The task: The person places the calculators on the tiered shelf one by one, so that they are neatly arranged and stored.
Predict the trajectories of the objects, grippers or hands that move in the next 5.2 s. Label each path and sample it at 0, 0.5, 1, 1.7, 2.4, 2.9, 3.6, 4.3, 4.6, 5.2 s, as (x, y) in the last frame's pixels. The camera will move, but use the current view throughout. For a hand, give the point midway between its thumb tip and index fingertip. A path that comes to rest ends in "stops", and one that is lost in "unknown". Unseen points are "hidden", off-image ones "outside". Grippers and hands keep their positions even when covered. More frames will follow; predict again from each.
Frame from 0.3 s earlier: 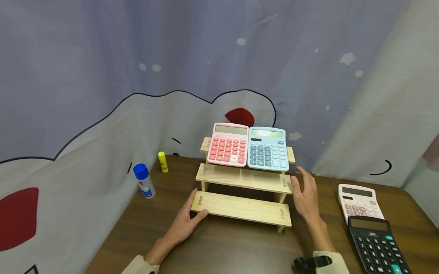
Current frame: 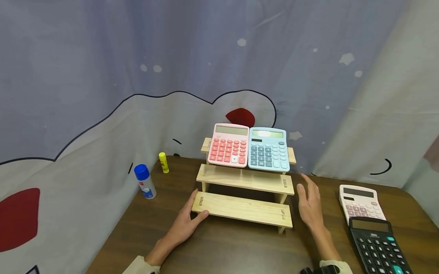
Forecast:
black calculator: (379, 248) (379, 248) (379, 248) (379, 248) (379, 248) (377, 248) (375, 248) (359, 242) (351, 238) (334, 229)
right hand: (296, 178) (300, 187) (304, 194) (330, 212) (364, 233) unknown

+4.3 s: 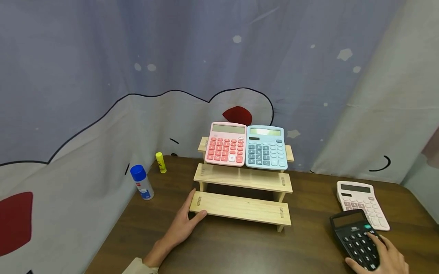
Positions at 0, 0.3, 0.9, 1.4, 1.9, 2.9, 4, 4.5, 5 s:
black calculator: (358, 239) (350, 235) (332, 227) (318, 226) (304, 229) (276, 232) (252, 225) (246, 221) (244, 218)
right hand: (353, 242) (345, 236) (326, 229) (310, 229) (295, 233) (269, 240) (246, 232) (242, 228) (240, 225)

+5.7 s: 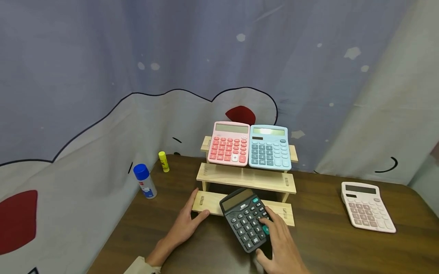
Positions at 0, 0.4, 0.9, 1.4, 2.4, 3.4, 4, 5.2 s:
black calculator: (247, 219) (246, 219) (245, 218) (243, 216) (237, 213) (231, 211) (227, 212) (220, 211)
right hand: (256, 233) (253, 229) (253, 226) (253, 225) (244, 225) (239, 226) (235, 225) (229, 226)

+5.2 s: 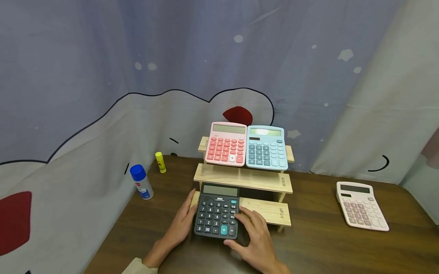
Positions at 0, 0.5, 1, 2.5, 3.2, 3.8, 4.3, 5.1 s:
right hand: (226, 226) (226, 226) (227, 226) (282, 208) (318, 200) (346, 202) (357, 211) (355, 210)

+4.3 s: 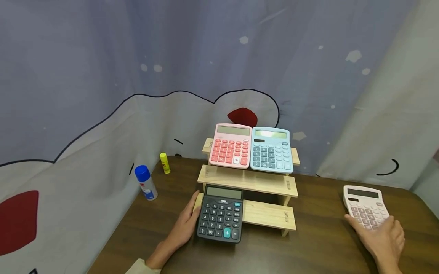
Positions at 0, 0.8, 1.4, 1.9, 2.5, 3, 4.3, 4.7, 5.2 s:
white calculator with pale pink keys: (369, 210) (367, 209) (367, 209) (362, 203) (351, 203) (341, 202) (318, 216) (312, 220) (299, 230)
right hand: (365, 216) (362, 214) (360, 214) (358, 209) (346, 208) (336, 208) (312, 224) (306, 229) (294, 238)

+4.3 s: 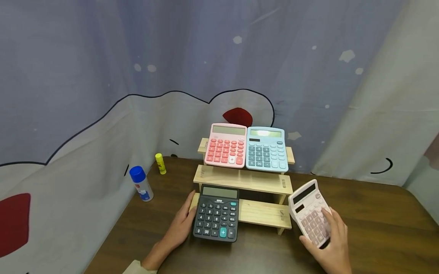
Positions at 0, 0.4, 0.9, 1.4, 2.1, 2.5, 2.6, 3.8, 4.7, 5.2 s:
white calculator with pale pink keys: (313, 214) (307, 218) (294, 228) (286, 232) (284, 231) (283, 230) (281, 229) (270, 225) (264, 221) (262, 221)
right hand: (307, 222) (302, 227) (290, 236) (283, 242) (281, 240) (279, 238) (278, 239) (272, 242) (266, 242) (265, 240)

